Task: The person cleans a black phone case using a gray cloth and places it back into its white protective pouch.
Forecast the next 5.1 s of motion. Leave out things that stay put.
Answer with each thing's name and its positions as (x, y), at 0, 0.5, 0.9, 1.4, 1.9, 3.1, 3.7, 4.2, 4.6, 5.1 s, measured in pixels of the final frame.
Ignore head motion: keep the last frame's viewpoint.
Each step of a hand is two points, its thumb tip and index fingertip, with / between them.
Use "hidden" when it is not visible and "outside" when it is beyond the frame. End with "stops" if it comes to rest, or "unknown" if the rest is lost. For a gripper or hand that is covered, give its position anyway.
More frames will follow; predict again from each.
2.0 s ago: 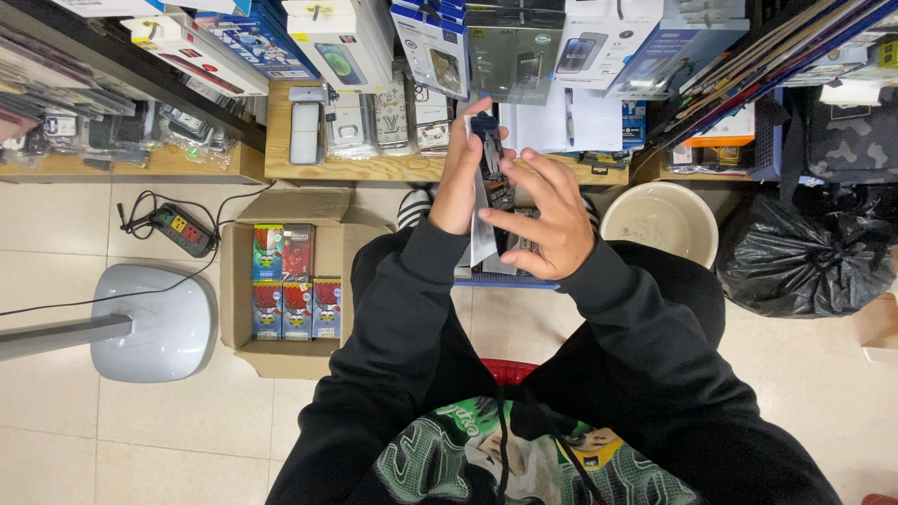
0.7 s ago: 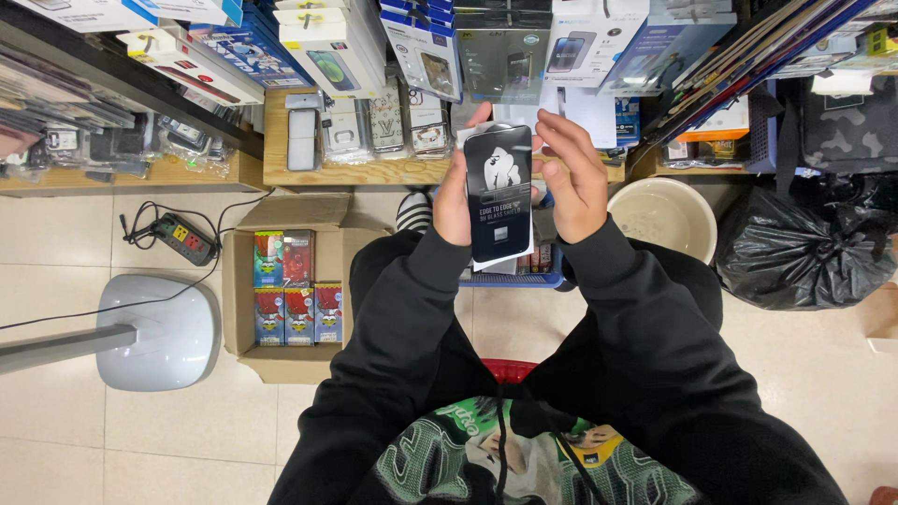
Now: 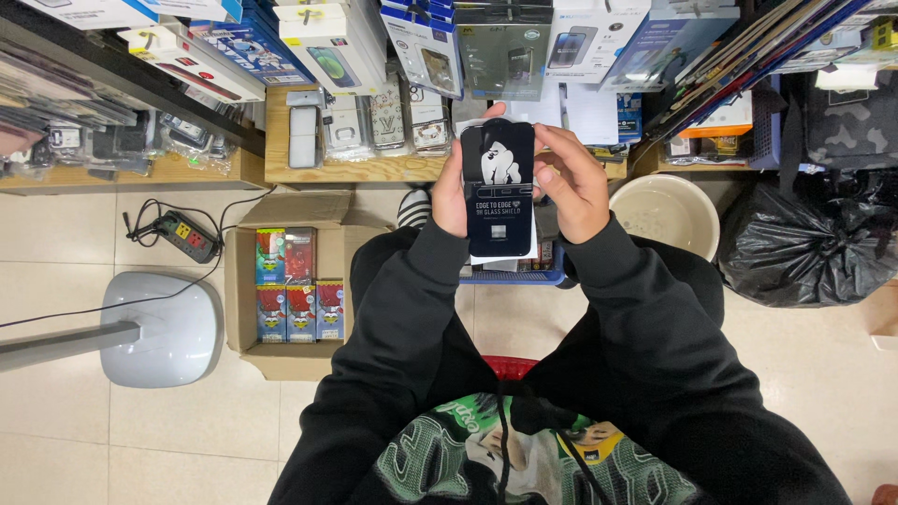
black screen protector with gorilla print: (498, 188) (503, 179) (515, 168) (542, 148) (570, 139) (560, 140) (561, 138) (508, 144) (504, 157) (514, 188)
white protective pouch: (498, 195) (498, 188) (491, 175) (471, 168) (464, 162) (482, 168) (485, 162) (484, 152) (488, 148) (508, 179)
left hand: (461, 145)/(509, 107) (471, 135)/(505, 110) (487, 137)/(493, 102) (444, 130)/(473, 111) (438, 126)/(451, 115) (474, 127)/(494, 126) (464, 126)/(486, 136) (462, 133)/(489, 129) (486, 142)/(501, 123) (476, 141)/(544, 144)
right hand: (542, 171)/(538, 130) (529, 166)/(537, 118) (497, 196)/(532, 127) (574, 143)/(526, 118) (617, 133)/(555, 106) (604, 134)/(547, 106) (605, 132)/(545, 105) (512, 178)/(533, 122) (487, 193)/(532, 128) (539, 178)/(546, 115)

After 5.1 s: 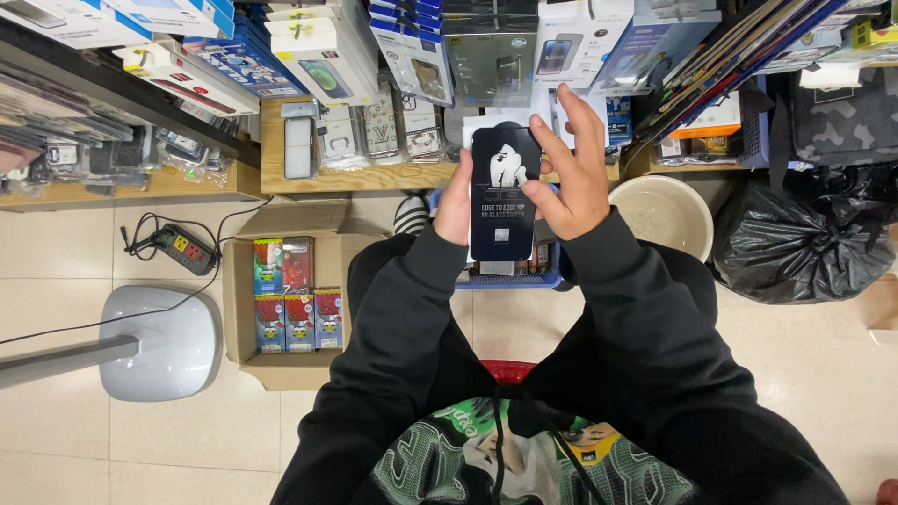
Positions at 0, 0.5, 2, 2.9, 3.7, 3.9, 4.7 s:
black screen protector with gorilla print: (504, 192) (473, 175) (469, 175) (498, 198) (510, 179) (516, 163) (580, 165)
white protective pouch: (498, 184) (467, 168) (465, 168) (491, 187) (499, 164) (506, 163) (490, 173)
left hand: (465, 148)/(532, 148) (430, 127)/(503, 128) (430, 119)/(503, 129) (469, 158)/(491, 140) (503, 167)/(508, 129) (520, 176)/(519, 133) (484, 151)/(481, 151)
right hand: (527, 181)/(532, 120) (480, 244)/(455, 188) (462, 275)/(432, 229) (507, 194)/(502, 127) (517, 173)/(524, 130) (521, 167)/(518, 139) (639, 120)/(576, 89)

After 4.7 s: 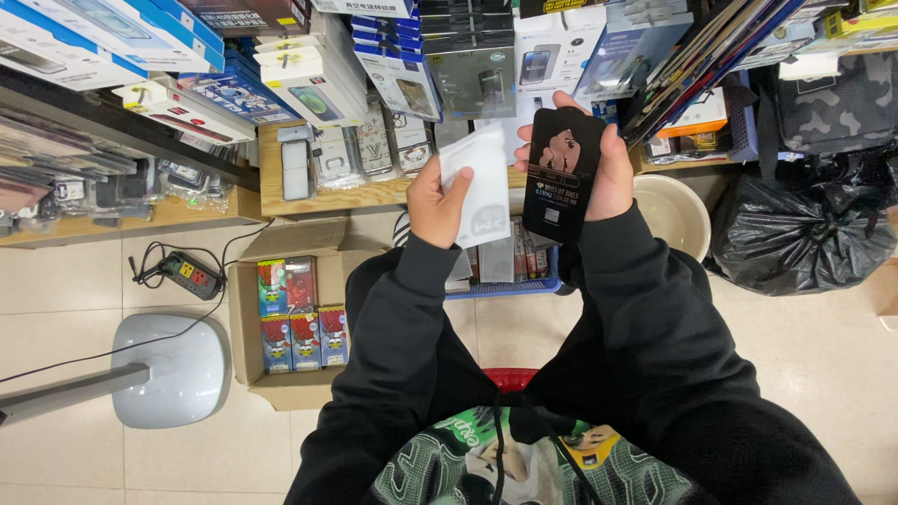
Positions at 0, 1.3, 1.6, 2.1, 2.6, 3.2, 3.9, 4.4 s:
black screen protector with gorilla print: (561, 174) (483, 181) (449, 170) (442, 169) (421, 167) (459, 179) (484, 199) (433, 171)
white protective pouch: (476, 187) (478, 175) (445, 163) (439, 163) (416, 161) (456, 172) (476, 189) (427, 164)
gray cleaning cloth: hidden (544, 225) (546, 228) (546, 230) (505, 148) (538, 172) (520, 173) (480, 227)
left hand: (468, 166)/(466, 166) (458, 165)/(500, 146) (408, 155)/(476, 136) (400, 149)/(467, 134) (380, 155)/(438, 126) (419, 156)/(478, 140) (461, 178)/(465, 164) (395, 158)/(442, 133)
right hand: (613, 127)/(552, 101) (589, 112)/(575, 112) (559, 220)/(562, 237) (573, 223)/(581, 225) (526, 153)/(566, 114) (543, 154)/(546, 145) (519, 155)/(539, 158) (477, 208)/(499, 213)

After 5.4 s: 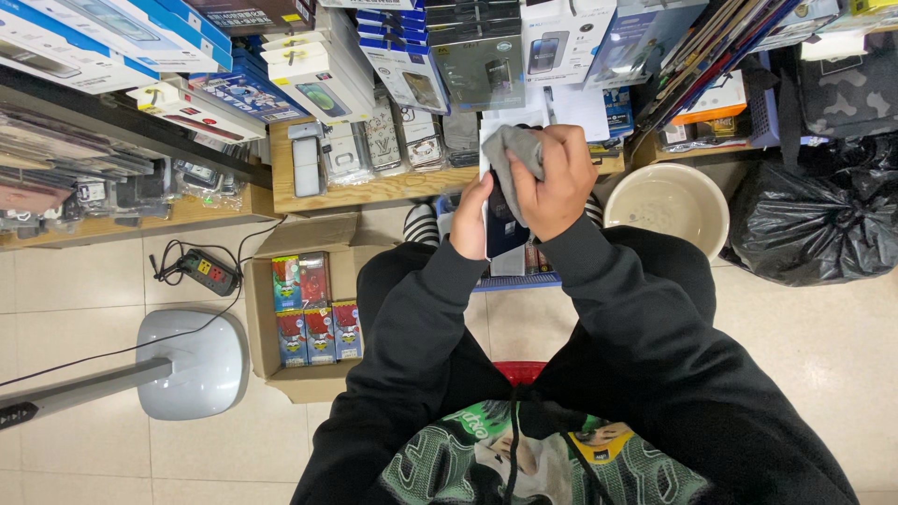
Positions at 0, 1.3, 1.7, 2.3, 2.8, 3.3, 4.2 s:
black screen protector with gorilla print: (504, 199) (488, 197) (447, 156) (433, 161) (506, 181) (501, 201) (404, 148)
white protective pouch: (491, 189) (476, 179) (437, 148) (427, 156) (501, 176) (484, 190) (399, 145)
gray cleaning cloth: (514, 164) (505, 153) (467, 199) (532, 197) (598, 121) (530, 142) (472, 250)
left hand: (488, 172)/(497, 151) (474, 167)/(493, 147) (417, 149)/(457, 125) (393, 150)/(433, 116) (478, 162)/(516, 149) (478, 170)/(502, 154) (365, 139)/(401, 105)
right hand: (515, 143)/(529, 137) (492, 176)/(483, 156) (455, 237)/(443, 217) (543, 173)/(536, 172) (602, 123)/(602, 110) (510, 173)/(497, 139) (481, 232)/(468, 230)

